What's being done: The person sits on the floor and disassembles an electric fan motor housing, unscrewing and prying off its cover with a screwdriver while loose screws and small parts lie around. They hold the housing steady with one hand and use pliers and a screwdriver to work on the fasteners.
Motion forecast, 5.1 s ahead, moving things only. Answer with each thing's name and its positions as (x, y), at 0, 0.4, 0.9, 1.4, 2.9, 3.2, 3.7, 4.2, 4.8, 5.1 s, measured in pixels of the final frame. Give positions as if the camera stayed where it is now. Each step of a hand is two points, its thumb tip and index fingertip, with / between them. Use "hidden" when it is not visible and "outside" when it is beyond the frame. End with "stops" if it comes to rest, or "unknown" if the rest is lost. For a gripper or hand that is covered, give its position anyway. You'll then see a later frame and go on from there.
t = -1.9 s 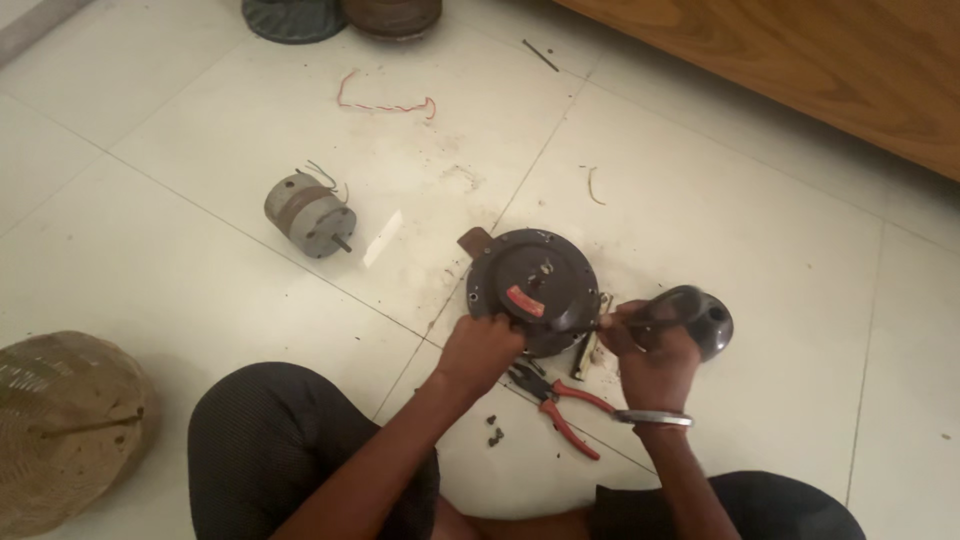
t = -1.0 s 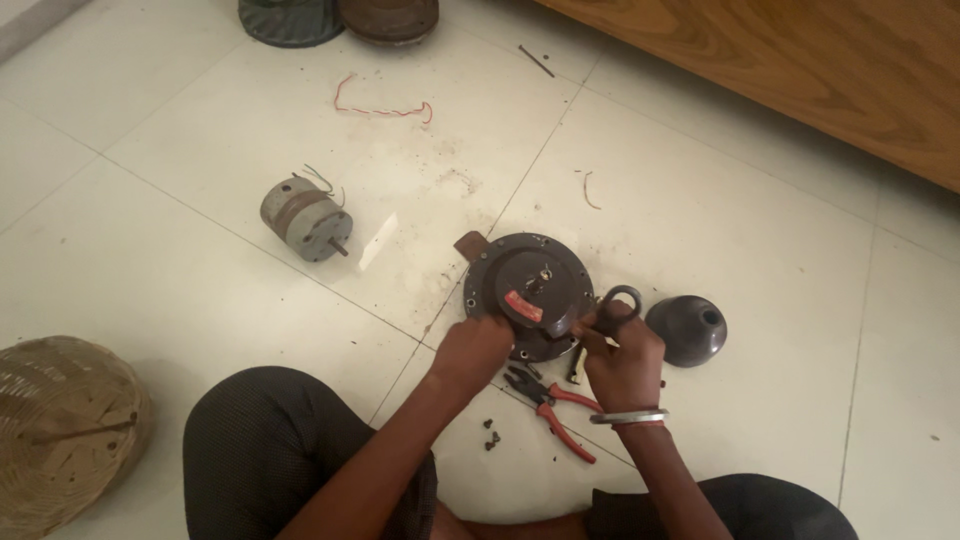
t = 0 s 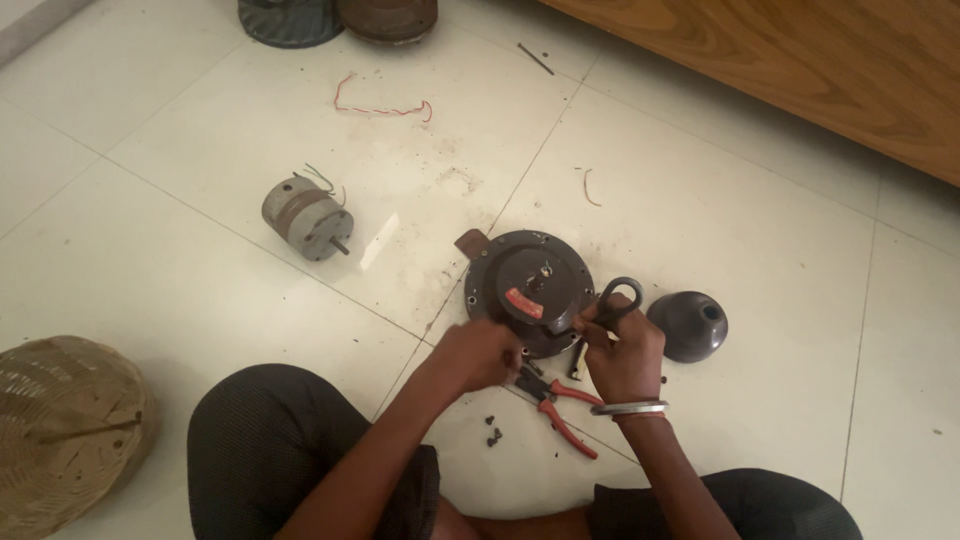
black ring-handled screwdriver: (605, 312) (624, 318) (641, 308) (561, 177) (471, 240) (433, 244) (393, 262) (382, 267) (334, 267) (325, 279)
round dark fan motor housing with red-labelled cover: (530, 291) (530, 291) (566, 295) (481, 164) (424, 222) (390, 229) (353, 245) (341, 250) (315, 254) (322, 255)
left hand: (502, 375)/(506, 372) (505, 427)/(507, 408) (507, 300)/(499, 315) (442, 214)/(432, 243) (427, 268)/(431, 278) (400, 276)/(404, 287) (369, 289)/(373, 298) (358, 293)/(364, 301) (336, 296)/(342, 307) (342, 296)/(348, 305)
right hand: (586, 321)/(590, 314) (603, 328)/(612, 321) (620, 320)/(629, 313) (541, 162)/(555, 156) (488, 197)/(492, 196) (459, 204)/(463, 202) (416, 224)/(423, 221) (403, 230)/(411, 228) (325, 257)/(356, 268) (322, 267)/(357, 266)

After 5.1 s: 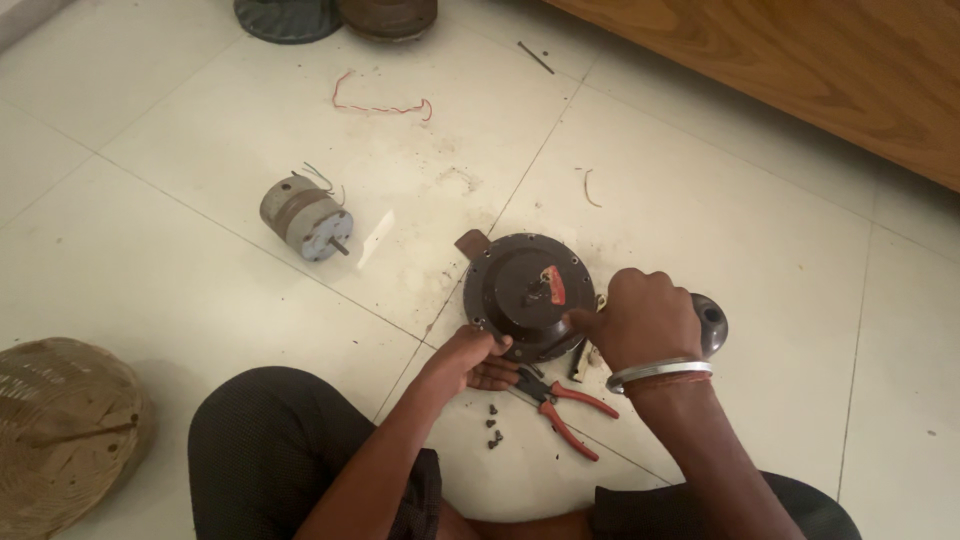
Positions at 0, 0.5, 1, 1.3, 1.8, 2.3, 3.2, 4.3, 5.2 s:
black ring-handled screwdriver: (570, 341) (640, 337) (671, 336) (736, 267) (745, 234) (590, 248) (556, 242) (529, 296) (472, 289)
red-handled pliers: (550, 399) (550, 399) (654, 368) (539, 404) stops
round dark fan motor housing with red-labelled cover: (528, 295) (571, 290) (622, 255) (649, 210) (610, 231) (519, 241) (497, 234) (495, 271) (422, 252)
left hand: (510, 339)/(512, 349) (550, 336)/(549, 349) (599, 294)/(595, 309) (625, 246)/(622, 263) (585, 272)/(587, 286) (496, 280)/(500, 289) (476, 273)/(479, 282) (475, 305)/(478, 317) (395, 295)/(402, 310)
right hand: (566, 323)/(620, 322) (640, 315)/(684, 309) (682, 298)/(685, 294) (751, 238)/(756, 229) (761, 211)/(775, 205) (602, 229)/(616, 221) (573, 220)/(586, 211) (523, 293)/(575, 281) (469, 269)/(491, 302)

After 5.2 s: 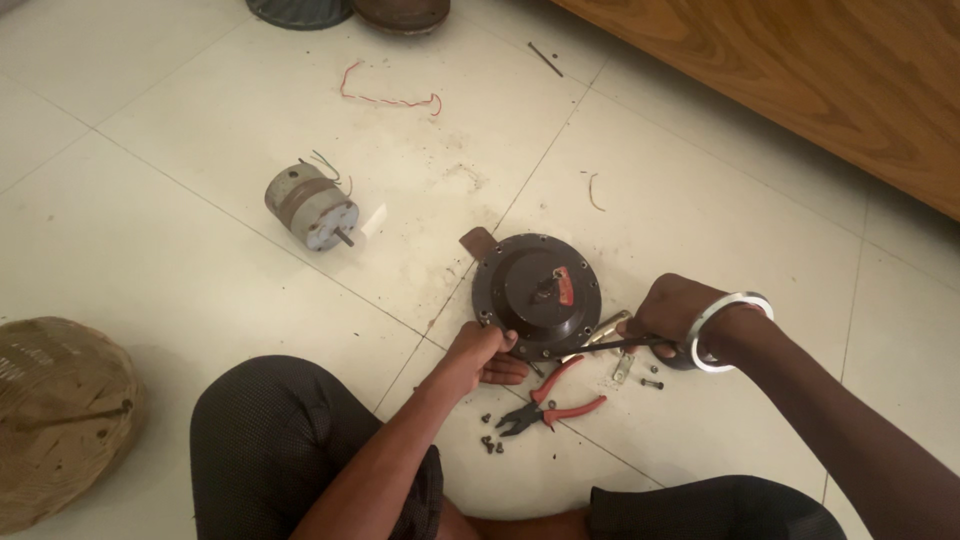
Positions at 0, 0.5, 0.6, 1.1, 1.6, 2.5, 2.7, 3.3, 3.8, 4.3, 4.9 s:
black ring-handled screwdriver: (618, 345) (629, 338) (618, 334) (530, 248) (493, 280) (460, 289) (467, 299) (471, 307) (451, 327) (458, 333) (466, 326)
round dark fan motor housing with red-labelled cover: (535, 295) (547, 291) (546, 289) (519, 230) (464, 251) (438, 264) (444, 270) (454, 278) (444, 300) (442, 299) (448, 291)
left hand: (512, 333)/(514, 345) (524, 331)/(527, 340) (522, 327)/(525, 335) (496, 267)/(499, 276) (445, 278)/(449, 286) (418, 291)/(423, 297) (424, 297)/(429, 303) (435, 308)/(438, 311) (425, 334)/(426, 338) (421, 333)/(422, 336) (425, 322)/(425, 327)
right hand: (618, 328)/(634, 357) (627, 328)/(632, 349) (603, 326)/(627, 345) (565, 260)/(566, 249) (500, 277)/(505, 286) (468, 289)/(470, 295) (475, 300)/(476, 305) (477, 307)/(484, 315) (461, 333)/(470, 331) (467, 330)/(472, 339) (480, 331)/(475, 336)

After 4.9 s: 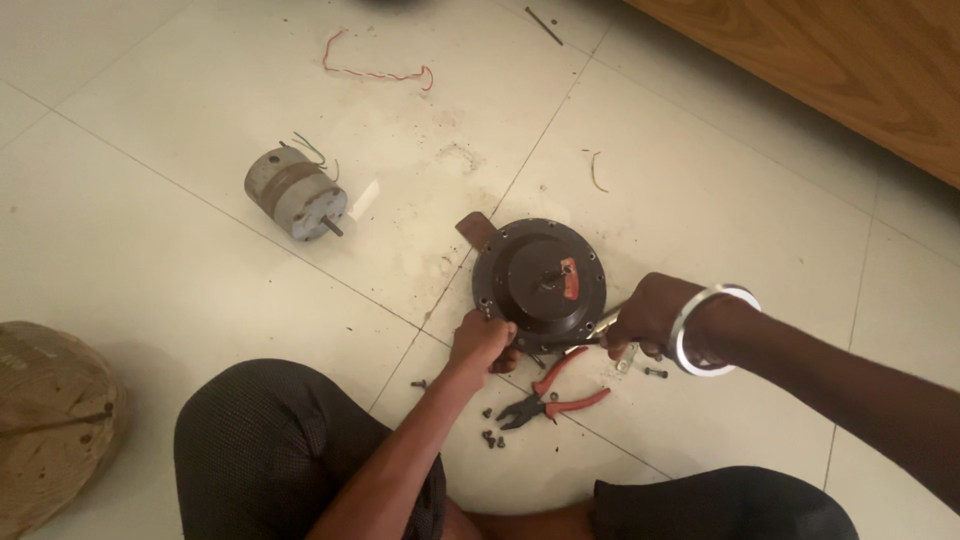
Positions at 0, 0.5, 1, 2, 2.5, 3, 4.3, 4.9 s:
black ring-handled screwdriver: (594, 341) (614, 336) (574, 329) (620, 288) (628, 277) (658, 273) (655, 274) (608, 263)
round dark fan motor housing with red-labelled cover: (538, 283) (555, 277) (546, 280) (539, 277) (548, 269) (562, 265) (566, 253) (561, 248)
left hand: (509, 327)/(509, 332) (529, 319)/(527, 326) (519, 321)/(520, 327) (511, 322)/(513, 328) (522, 314)/(526, 319) (533, 312)/(538, 318) (543, 290)/(541, 296) (528, 294)/(519, 312)
right hand: (621, 349)/(607, 354) (645, 341)/(642, 336) (612, 313)/(614, 315) (584, 332)/(597, 337) (586, 329)/(592, 337) (583, 326)/(593, 333) (582, 316)/(587, 321) (555, 314)/(553, 311)

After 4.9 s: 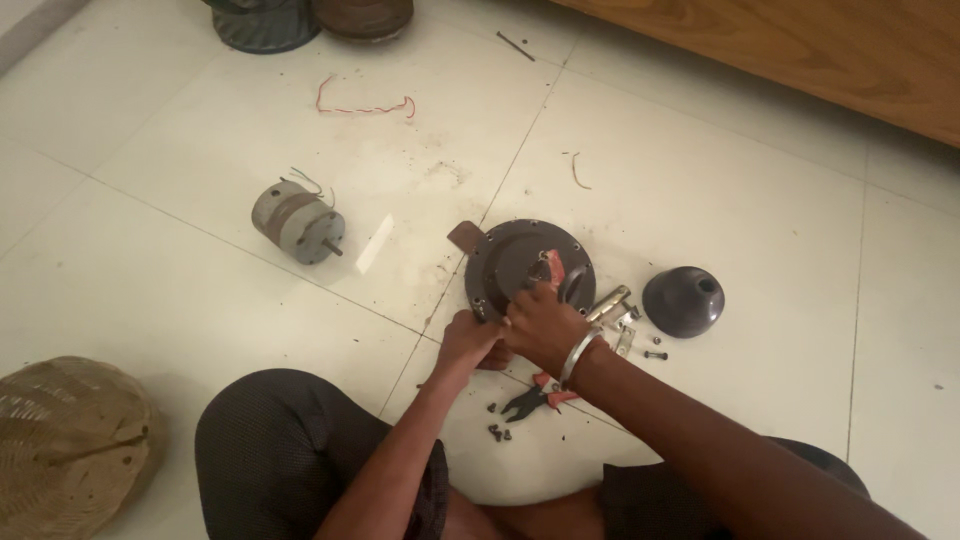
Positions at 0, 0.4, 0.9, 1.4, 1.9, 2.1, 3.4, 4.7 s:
black ring-handled screwdriver: (567, 288) (575, 271) (602, 294) (620, 302) (633, 303) (633, 311) (624, 308) (624, 268)
round dark fan motor housing with red-labelled cover: (530, 279) (531, 276) (530, 278) (526, 281) (527, 283) (527, 284) (535, 280) (537, 246)
left hand: (507, 320)/(502, 336) (512, 320)/(487, 324) (530, 340)/(529, 336) (534, 350)/(536, 340) (538, 348)/(538, 330) (532, 347)/(536, 337) (542, 340)/(537, 335) (545, 312)/(535, 313)
right hand: (527, 335)/(527, 333) (537, 331)/(533, 328) (557, 349)/(562, 346) (567, 345)/(568, 344) (567, 335)/(564, 328) (561, 334)/(558, 328) (549, 332)/(552, 334) (540, 305)/(537, 297)

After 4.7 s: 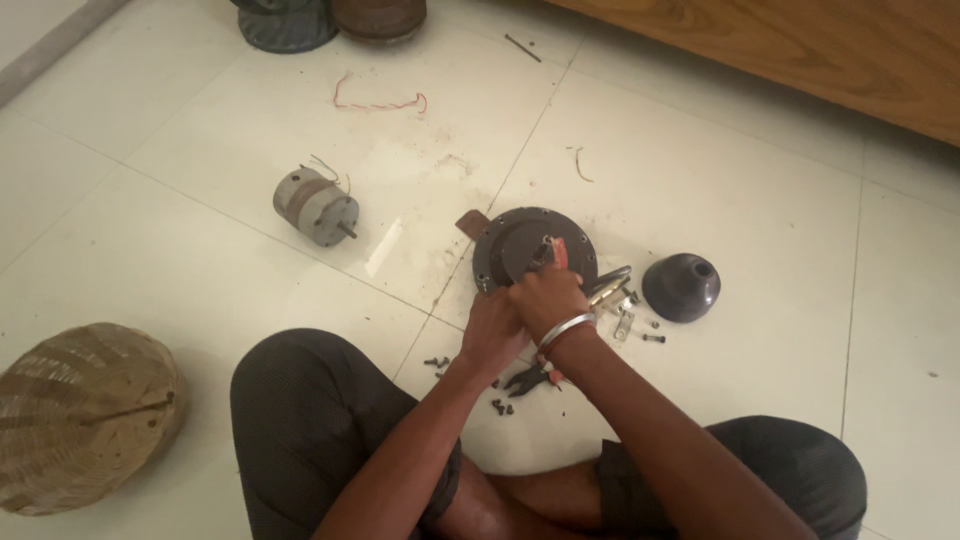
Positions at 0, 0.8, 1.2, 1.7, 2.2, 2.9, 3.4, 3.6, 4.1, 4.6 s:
black ring-handled screwdriver: (600, 282) (593, 285) (588, 280) (599, 258) (599, 258) (602, 251) (595, 244) (595, 246) (606, 247) (687, 269)
round dark fan motor housing with red-labelled cover: (534, 264) (521, 259) (512, 249) (509, 239) (508, 240) (513, 235) (511, 232) (511, 232) (510, 233) (526, 237)
left hand: (539, 314)/(531, 314) (527, 318)/(517, 319) (519, 319)/(505, 320) (507, 314)/(499, 317) (505, 314)/(494, 316) (512, 329)/(494, 306) (437, 371)/(439, 347) (440, 368)/(441, 343) (459, 296)/(457, 287) (467, 266)/(449, 287)
right hand: (535, 309)/(534, 303) (517, 306)/(514, 302) (505, 298)/(504, 294) (504, 293)/(503, 290) (503, 293)/(502, 290) (503, 292)/(502, 289) (491, 288)/(488, 283) (490, 290)/(489, 284) (480, 298)/(495, 287) (560, 281)/(561, 280)

